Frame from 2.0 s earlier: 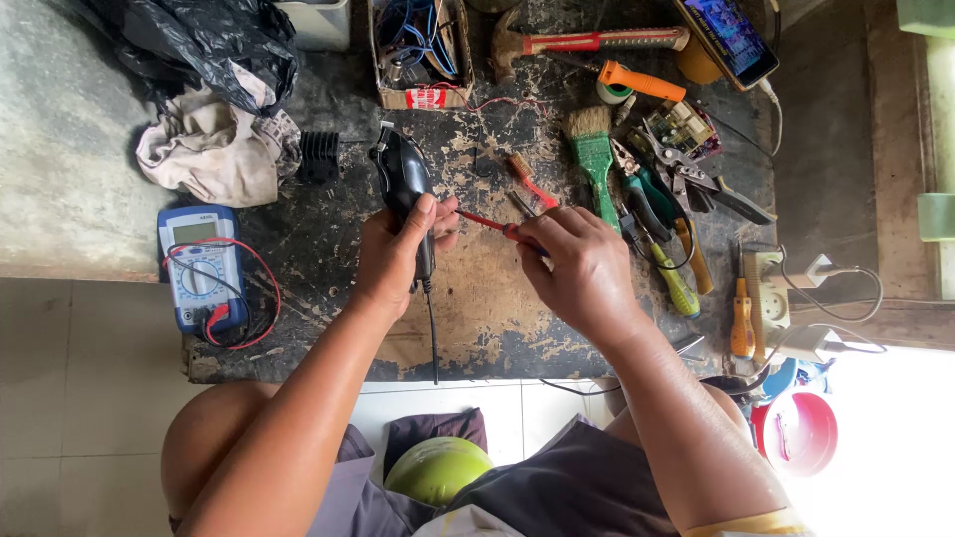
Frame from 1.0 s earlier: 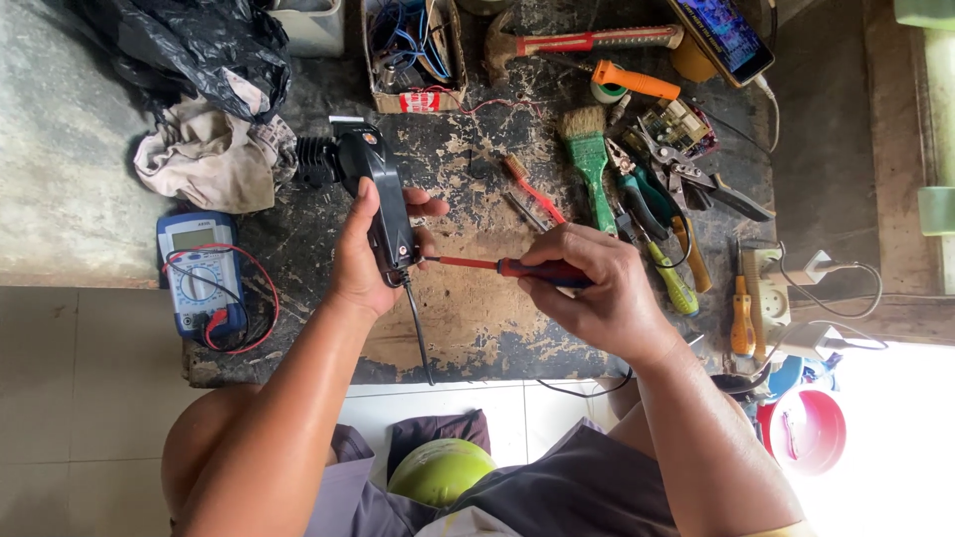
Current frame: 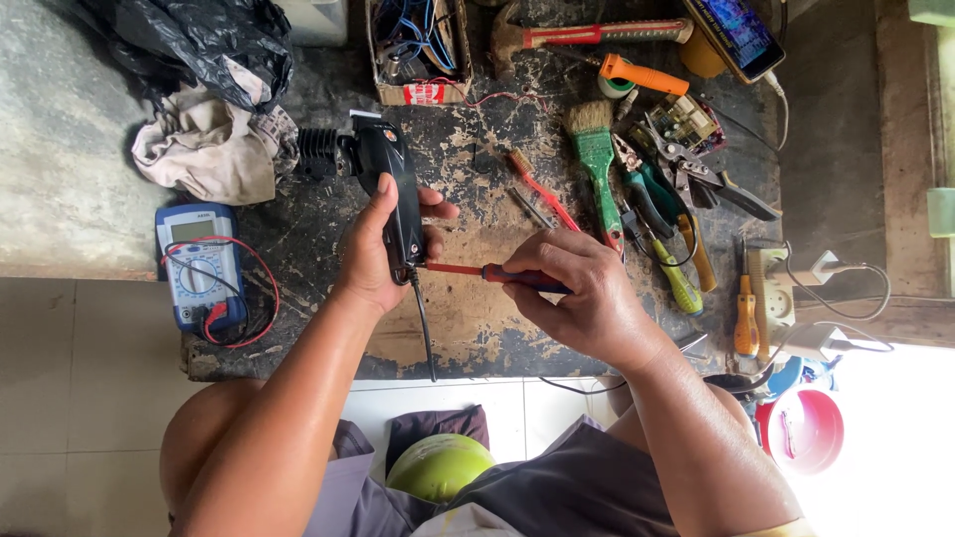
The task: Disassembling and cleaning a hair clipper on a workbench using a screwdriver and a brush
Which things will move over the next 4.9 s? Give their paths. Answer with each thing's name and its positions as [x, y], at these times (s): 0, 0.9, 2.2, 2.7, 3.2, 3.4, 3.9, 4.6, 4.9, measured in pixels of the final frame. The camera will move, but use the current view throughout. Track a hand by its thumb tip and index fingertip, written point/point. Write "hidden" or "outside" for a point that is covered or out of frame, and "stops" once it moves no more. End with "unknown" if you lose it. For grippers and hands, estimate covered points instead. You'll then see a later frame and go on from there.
black hair clipper: [391, 194] [400, 193] [409, 197] [411, 198] [403, 193] [398, 190] [402, 186] [396, 185] [394, 185]
left hand: [384, 180]/[434, 197] [401, 183]/[441, 201] [420, 186]/[448, 207] [423, 189]/[450, 210] [418, 186]/[444, 206] [412, 181]/[440, 202] [417, 176]/[443, 198] [413, 173]/[437, 195] [409, 173]/[434, 196]
right hand: [500, 281]/[500, 273] [506, 284]/[507, 279] [510, 286]/[509, 281] [507, 279]/[504, 272] [522, 268]/[520, 252] [524, 262]/[519, 248] [519, 262]/[523, 242] [519, 253]/[519, 239] [531, 248]/[516, 255]

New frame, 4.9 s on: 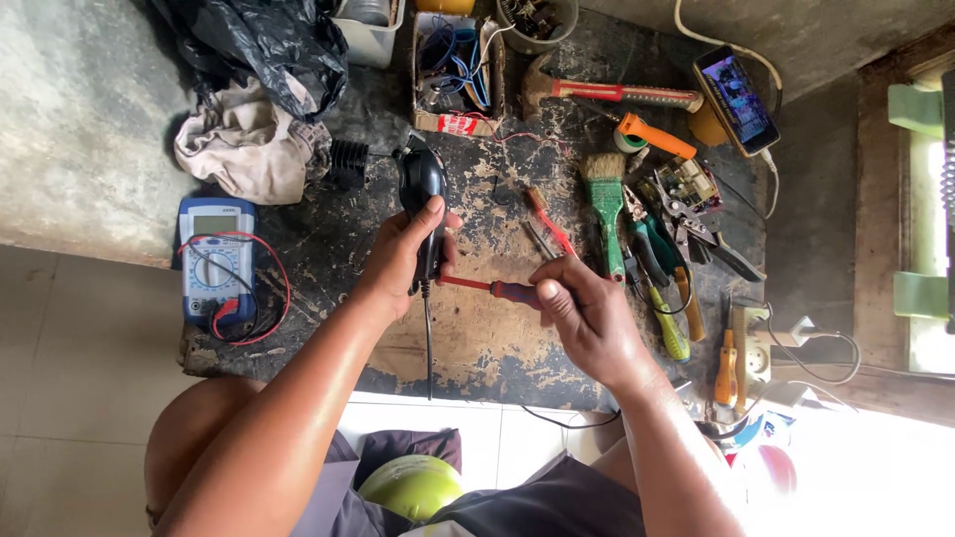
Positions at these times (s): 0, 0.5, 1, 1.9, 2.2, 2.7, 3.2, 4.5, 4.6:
left hand: [440, 199]/[457, 222] [440, 200]/[457, 223] [445, 206]/[456, 228] [431, 198]/[461, 222] [420, 192]/[458, 217] [416, 194]/[458, 218] [419, 195]/[459, 221] [434, 204]/[462, 226] [433, 203]/[463, 225]
right hand: [551, 285]/[534, 289] [528, 295]/[524, 291] [502, 308]/[503, 291] [535, 303]/[537, 290] [537, 302]/[539, 288] [530, 301]/[533, 286] [527, 301]/[531, 286] [542, 295]/[546, 273] [542, 282]/[546, 265]

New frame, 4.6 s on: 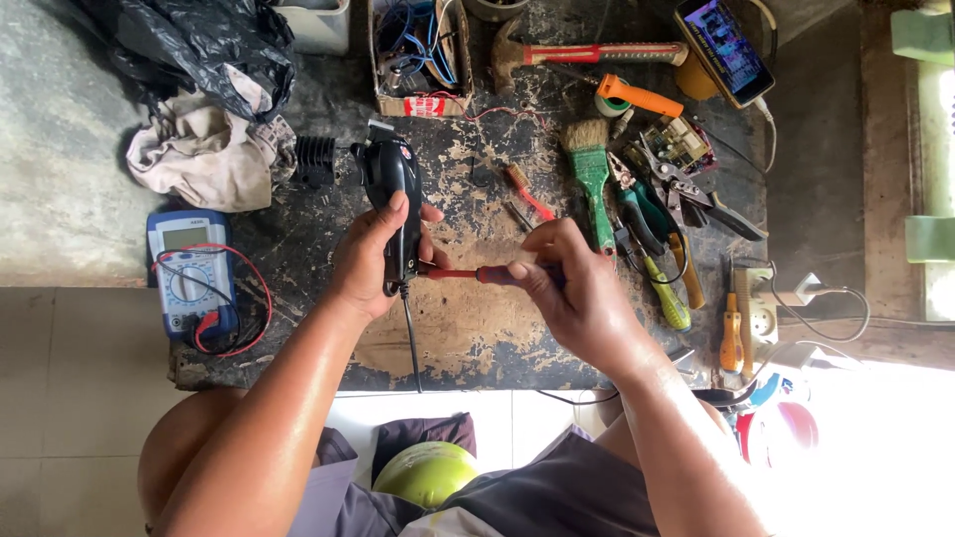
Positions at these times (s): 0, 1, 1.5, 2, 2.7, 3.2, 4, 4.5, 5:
black hair clipper: [394, 203] [395, 200] [393, 200] [394, 204] [372, 195] [159, 182] [176, 180] [179, 215] [224, 233]
red and blue screwdriver: [491, 274] [493, 274] [493, 278] [490, 282] [526, 251] [474, 257] [374, 270] [378, 267] [380, 264]
dirty white rag: [204, 155] [204, 155] [204, 155] [204, 155] [204, 155] [154, 164] [325, 238] [339, 232] [236, 191]
left hand: [402, 195]/[439, 214] [407, 195]/[439, 212] [404, 193]/[437, 213] [404, 199]/[436, 218] [391, 193]/[418, 206] [219, 211]/[256, 183] [175, 176]/[245, 179] [205, 215]/[274, 198] [277, 269]/[275, 250]
right hand: [519, 267]/[524, 249] [522, 281]/[518, 265] [513, 273]/[522, 283] [502, 295]/[505, 283] [531, 262]/[543, 241] [291, 218]/[293, 186] [325, 256]/[343, 278] [306, 200]/[327, 229] [282, 144]/[287, 121]

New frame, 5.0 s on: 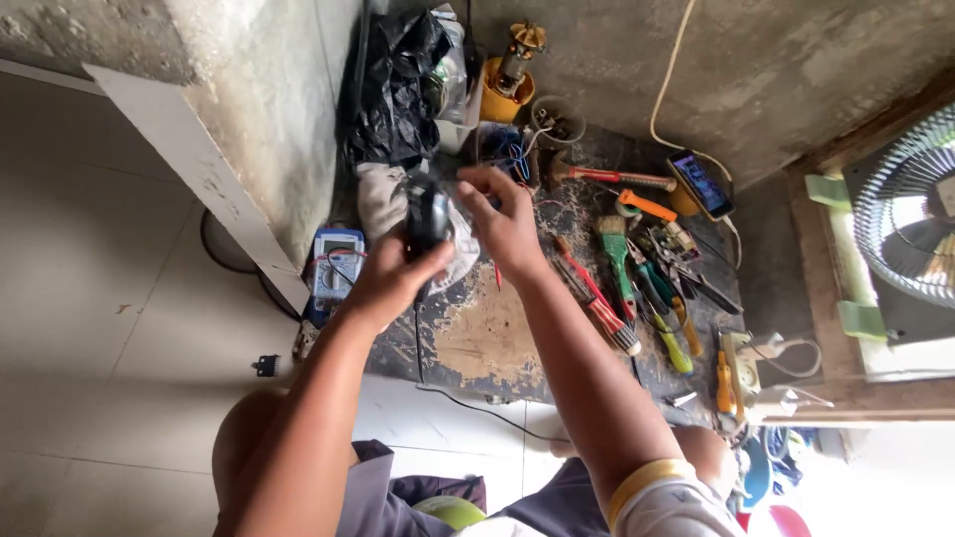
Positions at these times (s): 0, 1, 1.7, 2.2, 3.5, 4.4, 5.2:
black hair clipper: [427, 224] [507, 292] [473, 285] [493, 281] [499, 276] [508, 274] [503, 266]
red and blue screwdriver: [497, 268] [625, 253] [558, 280] [552, 290] hidden [629, 286] [619, 273]
green paintbrush: [615, 249] [615, 249] [615, 249] [615, 249] [624, 242] [600, 264] [591, 250]
left hand: [459, 246]/[444, 243] [534, 301]/[502, 290] [498, 268]/[476, 294] [509, 291]/[482, 295] [505, 261]/[492, 285] [513, 276]/[499, 288] [513, 261]/[494, 249]
right hand: [460, 184]/[461, 174] [609, 259]/[617, 236] [550, 286]/[544, 276] [540, 295]/[525, 278] [624, 283]/[632, 266] [592, 270]/[592, 261] [585, 261]/[583, 248]

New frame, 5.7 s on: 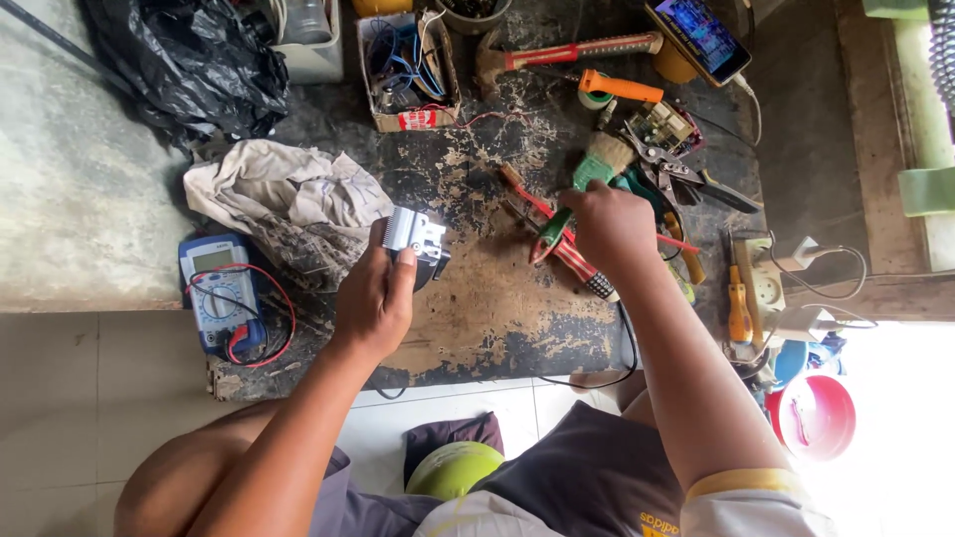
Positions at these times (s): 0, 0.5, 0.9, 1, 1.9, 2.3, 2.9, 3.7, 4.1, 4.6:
red and blue screwdriver: hidden hidden hidden hidden [498, 221] [501, 211] [479, 215] [488, 255] [487, 254] [482, 268]
left hand: [407, 252]/[390, 214] [387, 241]/[400, 228] [385, 249]/[397, 236] [384, 249]/[396, 237] [420, 252]/[407, 241] [416, 256]/[407, 248] [409, 266]/[405, 252] [428, 269]/[422, 251] stops
right hand: [588, 220]/[566, 210] [482, 237]/[480, 233] [456, 244]/[467, 250] [453, 245]/[464, 252] [477, 231]/[473, 218] [493, 212]/[489, 209] [467, 213]/[465, 207] [454, 246]/[448, 242] [455, 245]/[446, 241] [449, 259]/[444, 252]

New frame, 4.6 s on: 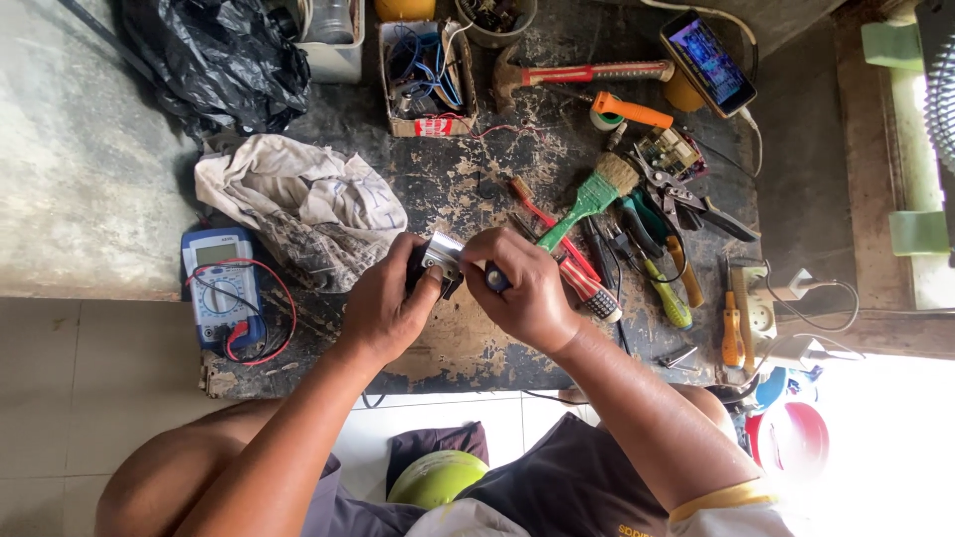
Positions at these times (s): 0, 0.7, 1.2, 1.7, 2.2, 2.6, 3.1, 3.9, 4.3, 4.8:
red and blue screwdriver: [495, 277] [488, 285] [491, 277] [494, 283] [489, 288] [491, 282] [579, 228] [554, 260] [547, 259] [530, 262]
left hand: [440, 271]/[431, 257] [436, 267]/[425, 253] [444, 274]/[431, 254] [443, 270]/[431, 254] [442, 268]/[429, 254] [442, 270]/[433, 254] [449, 273]/[435, 253] [455, 278]/[443, 258] stops
right hand: [463, 266]/[459, 259] [453, 276]/[445, 275] [457, 287]/[463, 280] [458, 277]/[457, 270] [456, 276]/[456, 274] [455, 273]/[457, 270] [595, 218]/[624, 200] [563, 258]/[605, 239] [557, 260]/[594, 242] [537, 248]/[549, 246]

